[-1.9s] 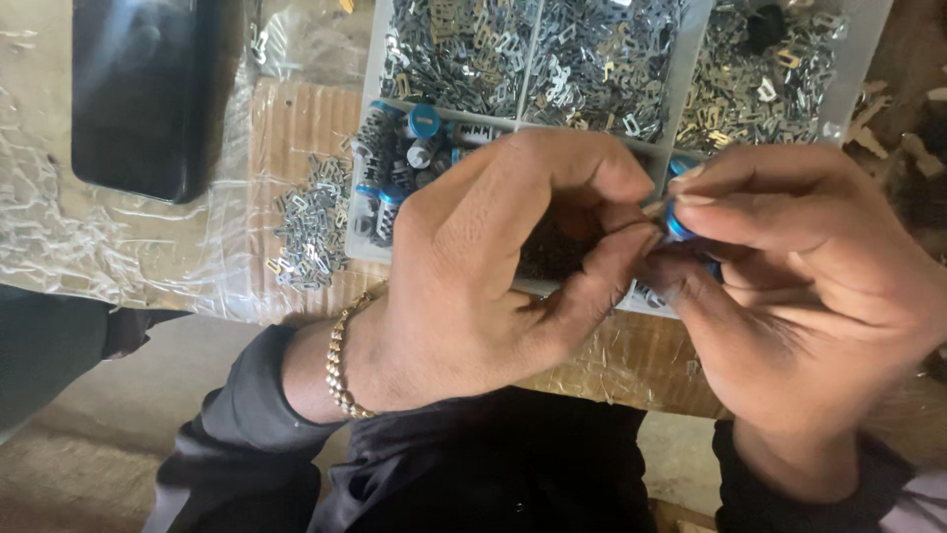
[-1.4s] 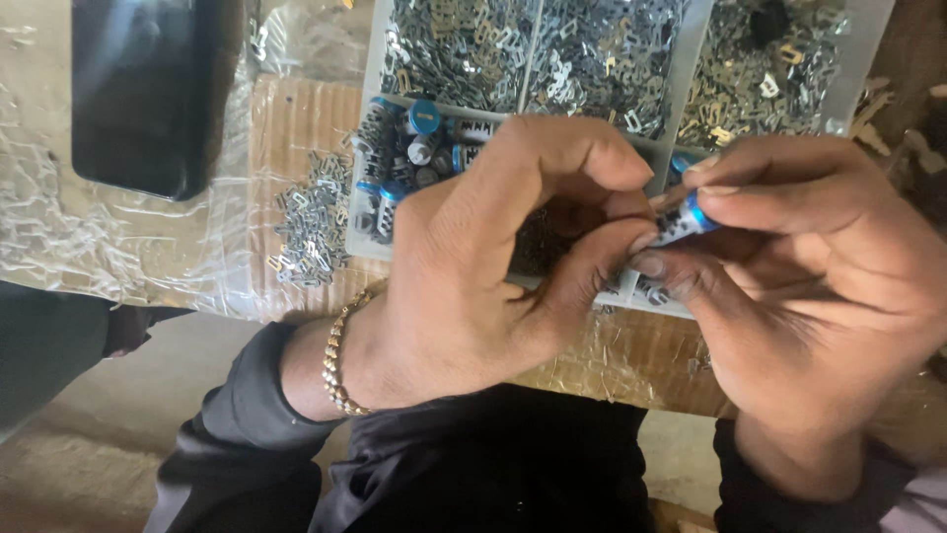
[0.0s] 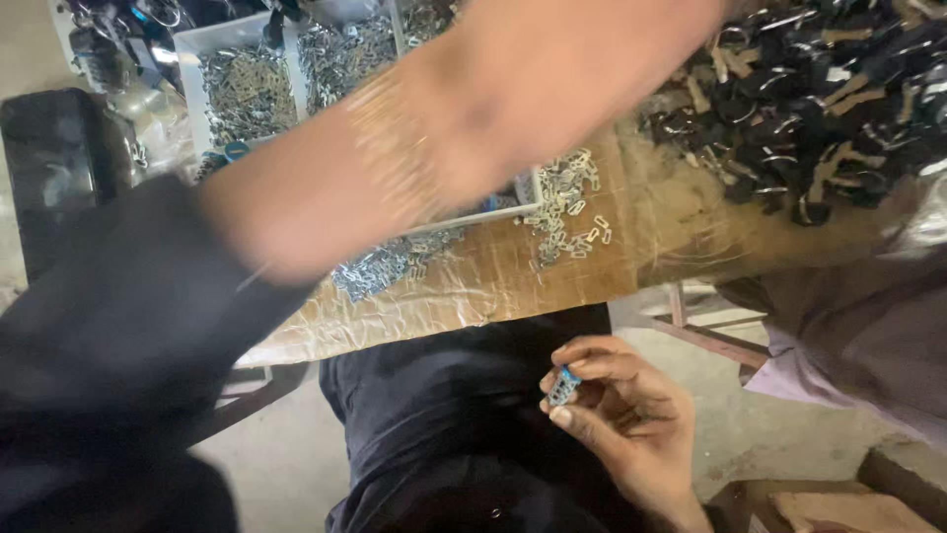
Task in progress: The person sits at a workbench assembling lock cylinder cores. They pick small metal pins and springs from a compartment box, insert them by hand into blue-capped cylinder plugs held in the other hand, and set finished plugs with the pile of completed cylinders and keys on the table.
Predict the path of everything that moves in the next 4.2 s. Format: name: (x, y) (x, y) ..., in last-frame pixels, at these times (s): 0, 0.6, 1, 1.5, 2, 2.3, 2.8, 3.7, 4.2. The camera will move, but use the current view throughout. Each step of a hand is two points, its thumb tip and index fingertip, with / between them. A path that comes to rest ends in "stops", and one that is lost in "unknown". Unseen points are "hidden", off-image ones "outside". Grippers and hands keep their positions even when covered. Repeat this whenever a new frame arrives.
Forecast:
blue-capped cylinder plug: (562, 388) (775, 254) (748, 277) (688, 259) (712, 299) (651, 388) (633, 383) (577, 373) (562, 372)
pair of black-headed keys on a ring: hidden (631, 258) (614, 250) stops
left hand: (693, 84)/(724, 38) (578, 320)/(597, 280) (340, 404)/(355, 404) (451, 433)/(457, 423) (533, 419)/(541, 395) (512, 349)/(529, 288) (509, 354)/(532, 295) (524, 369)/(540, 348) (465, 373)/(469, 361)
right hand: (561, 414)/(578, 370) (743, 273)/(814, 216) (736, 313)/(778, 266) (690, 281)/(701, 235) (748, 268)/(715, 249) (648, 424)/(672, 370) (621, 417)/(652, 361) (572, 411)/(591, 351) (560, 405)/(577, 338)

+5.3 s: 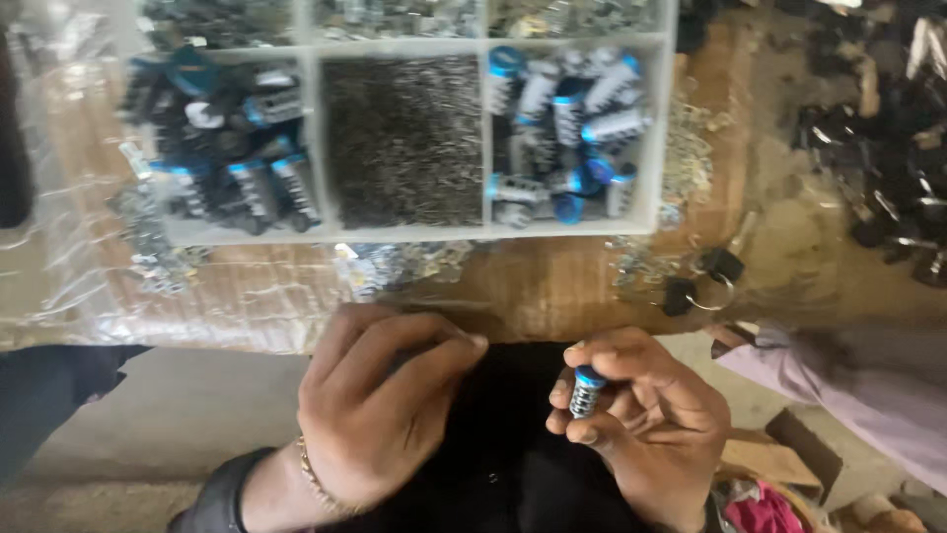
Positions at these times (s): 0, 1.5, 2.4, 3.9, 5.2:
blue-capped cylinder plug: (584, 392) (551, 396) (491, 373) (501, 378) (451, 447)
left hand: (468, 376)/(486, 360) (473, 374)/(470, 334) (440, 406)/(422, 400) (350, 354)/(329, 336) (420, 472)/(417, 394)
right hand: (573, 421)/(606, 356) (547, 422)/(556, 371) (491, 413)/(499, 347) (506, 408)/(504, 347) (462, 456)/(452, 422)

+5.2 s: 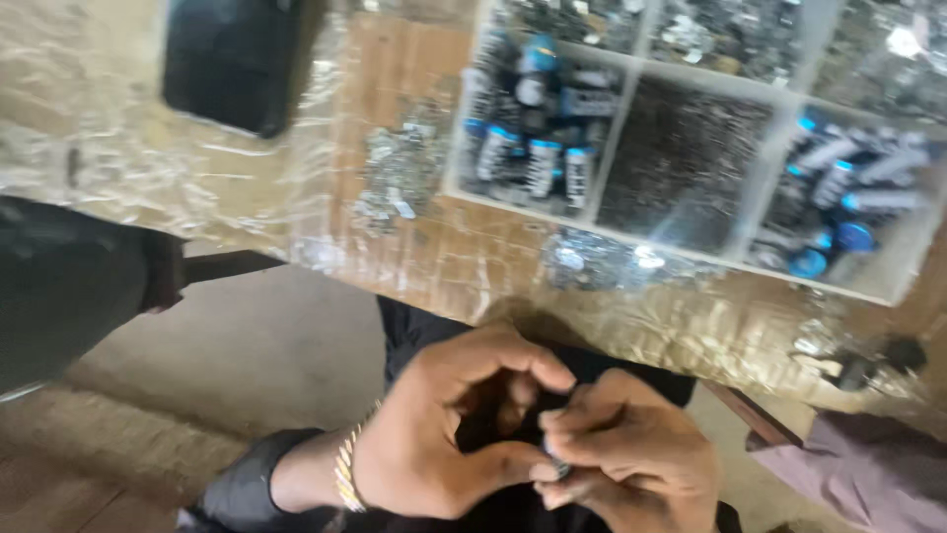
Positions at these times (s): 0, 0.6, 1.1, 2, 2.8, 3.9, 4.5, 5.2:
blue-capped cylinder plug: (556, 456) (636, 392) (626, 408) (607, 402) (795, 475) (618, 417) hidden hidden
pair of black-headed keys on a ring: (876, 363) (876, 363) (876, 363) (876, 363) (876, 363) (534, 431) hidden hidden
left hand: (543, 470)/(554, 395) (479, 334)/(493, 317) (615, 417)/(621, 410) (516, 383)/(511, 382) (813, 507)/(835, 454) (614, 442)/(582, 410) (604, 483)/(634, 467) (671, 172)/(673, 159)
right hand: (560, 468)/(567, 432) (631, 424)/(661, 366) (623, 450)/(643, 396) (603, 440)/(634, 384) (778, 482)/(773, 434) (643, 416)/(662, 399) (687, 340)/(686, 273) (763, 277)/(765, 231)

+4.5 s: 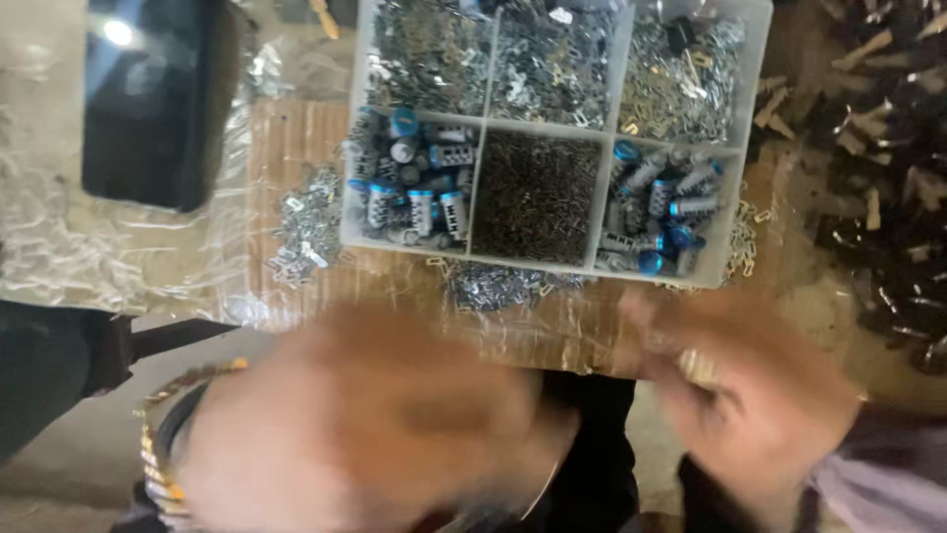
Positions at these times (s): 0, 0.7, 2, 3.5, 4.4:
blue-capped cylinder plug: (624, 243) (636, 254) (631, 185) (621, 204) (629, 198)
left hand: (499, 476)/(521, 457) (543, 201)/(542, 190) (566, 204)/(587, 176) (588, 209)/(557, 191) (602, 200)/(574, 166)
right hand: (583, 342)/(569, 284) (643, 279)/(636, 239) (618, 228)/(658, 159) (612, 234)/(657, 197) (639, 222)/(672, 167)

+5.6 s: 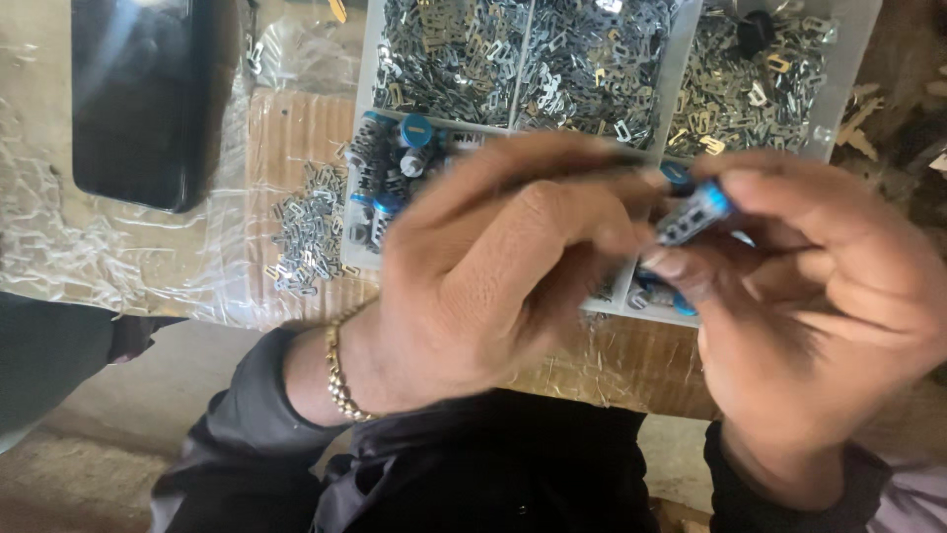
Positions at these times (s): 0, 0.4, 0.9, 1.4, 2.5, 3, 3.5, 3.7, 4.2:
blue-capped cylinder plug: (691, 216) (680, 224) (674, 245) (672, 239) (691, 210) (674, 241) (707, 205) (697, 209) (695, 218)
left hand: (656, 235)/(645, 200) (632, 221)/(609, 180) (657, 233)/(607, 204) (653, 248)/(598, 200) (597, 216)/(568, 201) (644, 246)/(627, 231) (607, 219)/(574, 206) (620, 229)/(606, 200) (644, 240)/(644, 210)
right hand: (669, 239)/(738, 178) (657, 241)/(718, 181) (665, 258)/(715, 200) (649, 260)/(698, 211) (662, 238)/(734, 167) (670, 251)/(722, 211) (677, 226)/(754, 168) (674, 236)/(745, 190) (675, 243)/(740, 192)

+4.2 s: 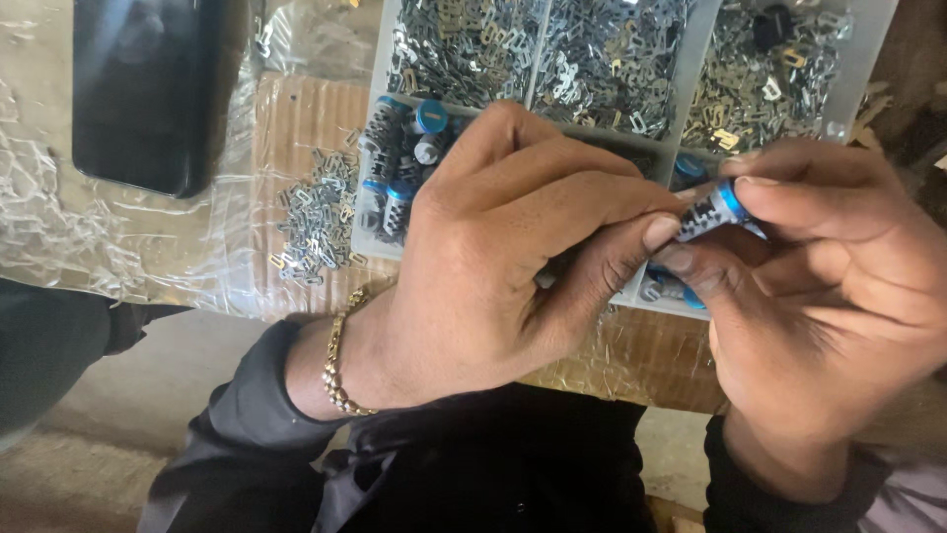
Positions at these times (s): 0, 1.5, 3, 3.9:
blue-capped cylinder plug: (707, 212) (609, 465) (529, 446) (596, 435)
left hand: (661, 231)/(663, 200) (878, 209)/(919, 212) (322, 352)/(300, 326) (557, 434)/(565, 434)
right hand: (686, 237)/(754, 186) (595, 495)/(638, 455) (523, 486)/(540, 424) (590, 465)/(613, 415)

